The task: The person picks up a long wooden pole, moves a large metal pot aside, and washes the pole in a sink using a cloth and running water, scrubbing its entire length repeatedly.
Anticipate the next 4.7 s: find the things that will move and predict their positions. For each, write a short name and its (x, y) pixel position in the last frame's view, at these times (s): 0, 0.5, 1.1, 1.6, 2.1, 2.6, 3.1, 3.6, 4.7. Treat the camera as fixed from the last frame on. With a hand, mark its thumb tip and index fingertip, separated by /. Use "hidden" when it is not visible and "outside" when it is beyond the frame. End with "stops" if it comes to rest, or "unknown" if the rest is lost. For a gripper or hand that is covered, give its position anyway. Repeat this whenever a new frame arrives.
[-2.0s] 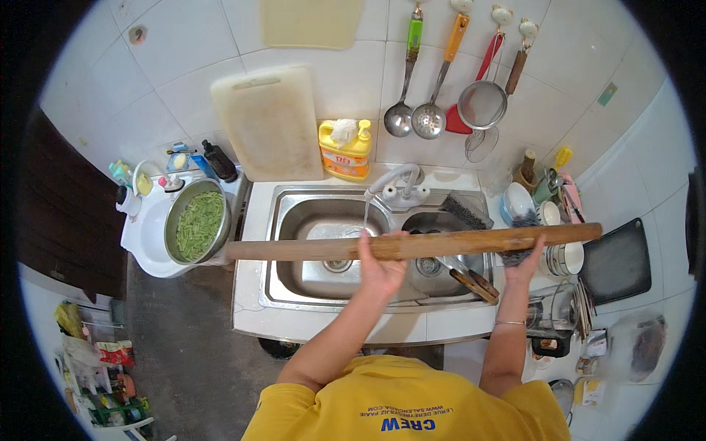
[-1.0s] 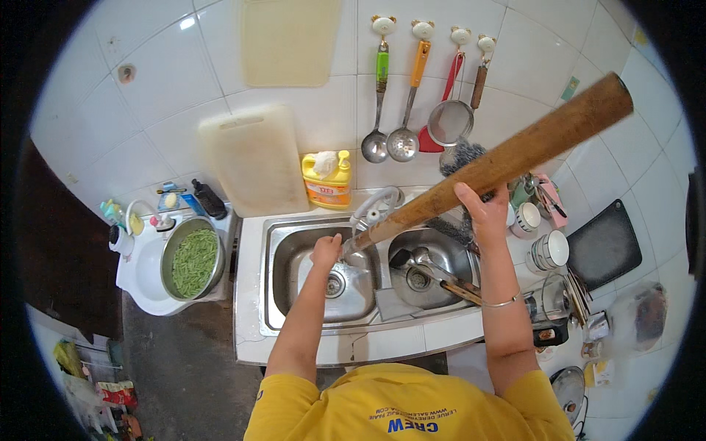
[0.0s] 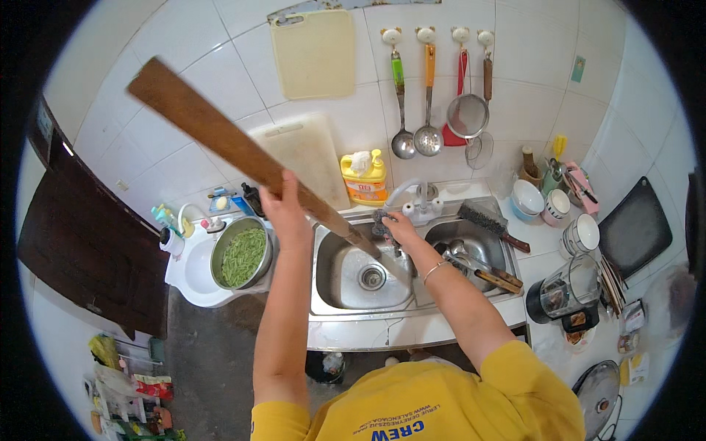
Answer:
long wooden pole: (289, 190) (283, 221) (282, 243) (275, 267) (281, 276) (281, 284) (295, 296) (284, 288) (281, 271)
steel wool scrubber: (382, 224) (347, 223) (325, 238) (394, 250) (331, 265) (269, 276) (366, 264) (336, 270) (289, 263)
left hand: (286, 171)/(282, 172) (238, 213)/(250, 204) (218, 239)/(242, 231) (213, 269)/(228, 262) (219, 283)/(234, 271) (217, 297)/(237, 285) (217, 314)/(235, 303) (215, 310)/(234, 288) (213, 292)/(237, 266)
right hand: (383, 219)/(384, 216) (346, 227)/(347, 216) (330, 246)/(325, 233) (399, 251)/(398, 247) (342, 270)/(336, 259) (279, 285)/(274, 275) (369, 267)/(366, 262) (343, 276)/(339, 267) (302, 273)/(296, 259)

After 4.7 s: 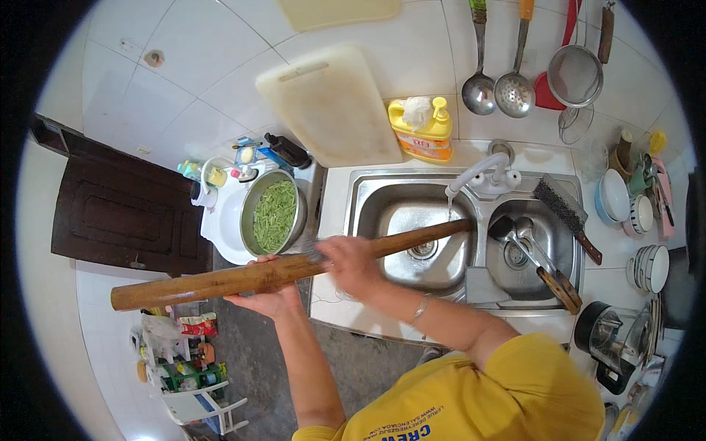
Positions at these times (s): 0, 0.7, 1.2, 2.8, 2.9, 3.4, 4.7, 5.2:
long wooden pole: (303, 265) (304, 262) (307, 273) (342, 296) (345, 295) (338, 307) (358, 308) (361, 311)
steel wool scrubber: (313, 251) (335, 241) (380, 239) (402, 233) (401, 232) (404, 214) (396, 258) (376, 279)
left hand: (224, 299)/(249, 264) (222, 290)/(258, 259) (234, 311)/(260, 274) (350, 308)/(342, 299) (343, 309)/(337, 292) (318, 333)/(310, 318) (335, 341)/(325, 327) (335, 345)/(327, 325)
right hand: (330, 263)/(322, 247) (348, 251)/(343, 237) (390, 238)/(384, 231) (416, 240)/(417, 229) (409, 245)/(409, 234) (418, 227)/(414, 220) (408, 263)/(402, 255) (390, 278)/(384, 273)

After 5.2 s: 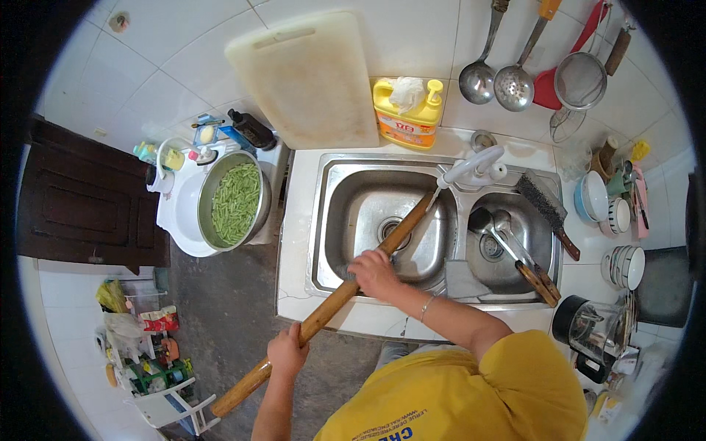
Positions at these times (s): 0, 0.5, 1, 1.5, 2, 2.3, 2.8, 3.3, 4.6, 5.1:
long wooden pole: (331, 305) (323, 290) (330, 280) (328, 285) (326, 283) (327, 279) (329, 278) (317, 282) stops
steel wool scrubber: (352, 275) (419, 212) (426, 240) stops
gray dishcloth: (463, 280) (463, 280) (463, 280) (463, 280) (463, 280) (463, 280) (457, 262) (434, 208) (417, 214) (430, 126)
left hand: (308, 345)/(297, 324) (312, 316)/(299, 299) (339, 294)/(329, 276) (378, 279)/(372, 259) (376, 275)/(369, 254) (373, 273)/(368, 253) (409, 259)/(405, 238) (422, 212)/(420, 204) (388, 213)/(405, 210) (409, 127)/(411, 125)
right hand: (363, 271)/(357, 266) (428, 208)/(430, 200) (464, 174)/(465, 169) (422, 247)/(417, 234) (418, 238)/(421, 233) (426, 252)/(428, 244) (464, 273)/(462, 267) (451, 204)/(448, 195) (436, 210)/(426, 197) (462, 119)/(443, 83)

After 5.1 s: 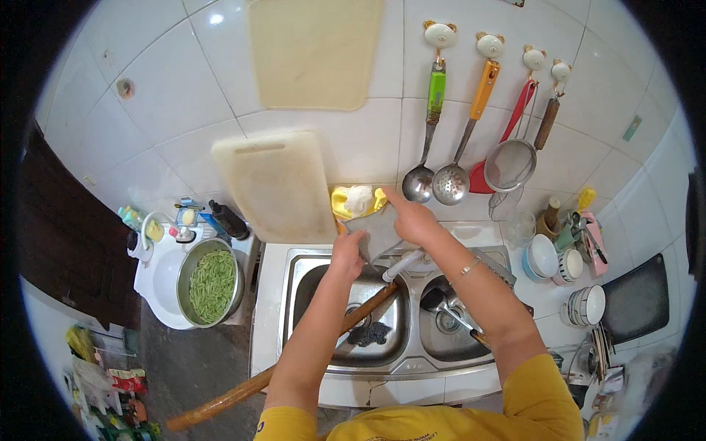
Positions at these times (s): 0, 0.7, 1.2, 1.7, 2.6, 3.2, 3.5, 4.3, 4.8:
gray dishcloth: (375, 232) (371, 233) (326, 284) (311, 323) (321, 348) (319, 339) (320, 335) (339, 339) (315, 337)
left hand: (361, 228)/(363, 225) (354, 221)/(361, 216) (318, 277)/(331, 264) (315, 314)/(329, 300) (324, 333)/(338, 323) (307, 317)/(317, 313) (310, 314)/(321, 317) (328, 313)/(341, 315) (305, 312)/(319, 313)
right hand: (404, 219)/(388, 188) (403, 219)/(381, 193) (329, 280)/(335, 247) (323, 303)/(321, 284) (339, 304)/(341, 287) (341, 299)/(333, 304) (315, 323)/(327, 327) (326, 311)/(334, 312) (317, 320)/(326, 322)

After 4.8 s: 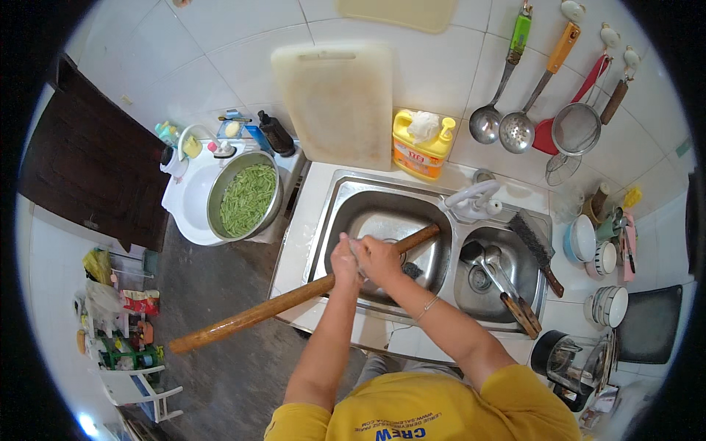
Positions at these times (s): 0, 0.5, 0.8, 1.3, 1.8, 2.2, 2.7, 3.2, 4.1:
long wooden pole: (311, 290) (305, 294) (306, 294) (306, 296) (310, 294) (305, 295) (297, 292) (261, 280) (279, 258)
gray dishcloth: (357, 256) (385, 250) (347, 278) (343, 281) (338, 282) (386, 251) (382, 253) (307, 258) (314, 251)
left hand: (343, 235)/(357, 239) (338, 276)/(336, 260) (333, 290)/(330, 272) (335, 291)/(332, 273) (294, 307)/(292, 295) (299, 306)/(292, 292) (224, 310)/(230, 306) (217, 298)/(216, 287) (200, 255)/(204, 254)
right hand: (355, 245)/(364, 250) (382, 258)/(380, 255) (350, 286)/(346, 266) (348, 281)/(344, 275) (345, 280)/(339, 275) (396, 257)/(388, 246) (387, 265)/(380, 245) (317, 265)/(319, 253) (311, 256)/(314, 244)

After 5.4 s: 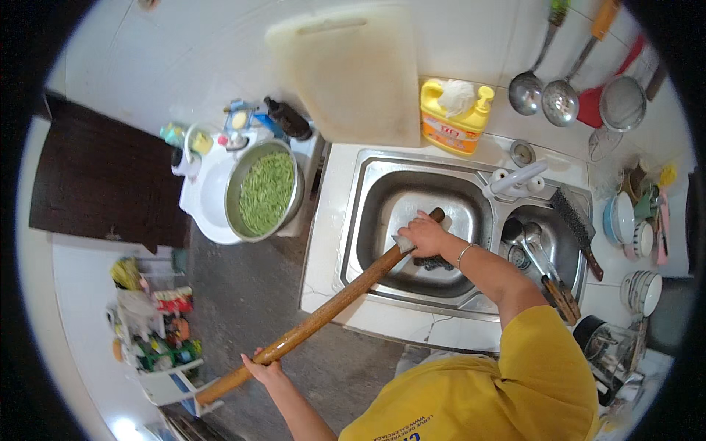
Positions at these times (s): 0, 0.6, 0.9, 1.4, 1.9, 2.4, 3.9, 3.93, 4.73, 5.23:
long wooden pole: (325, 312) (350, 299) (349, 297) (353, 296) (355, 296) (362, 290) (364, 295) (365, 298) (373, 303) (356, 310)
gray dishcloth: (404, 244) (410, 232) (389, 269) (434, 220) (448, 212) (437, 192) (407, 207) (410, 215) (428, 209) (400, 221)
left hand: (239, 355)/(252, 354) (264, 349)/(271, 348) (258, 340)/(266, 339) (262, 344)/(269, 344) (256, 343)/(266, 342) (271, 359)/(279, 356) (295, 373)/(304, 371) (295, 372)/(303, 371) (296, 374)/(306, 372) (298, 379)/(307, 376)
right hand: (414, 255)/(404, 236) (410, 224)/(426, 222) (385, 265)/(403, 264) (440, 208)/(445, 207) (443, 202)/(451, 212) (441, 191)/(444, 196) (421, 202)/(403, 207) (419, 204)/(403, 209) (443, 204)/(413, 202) (399, 217)/(391, 223)

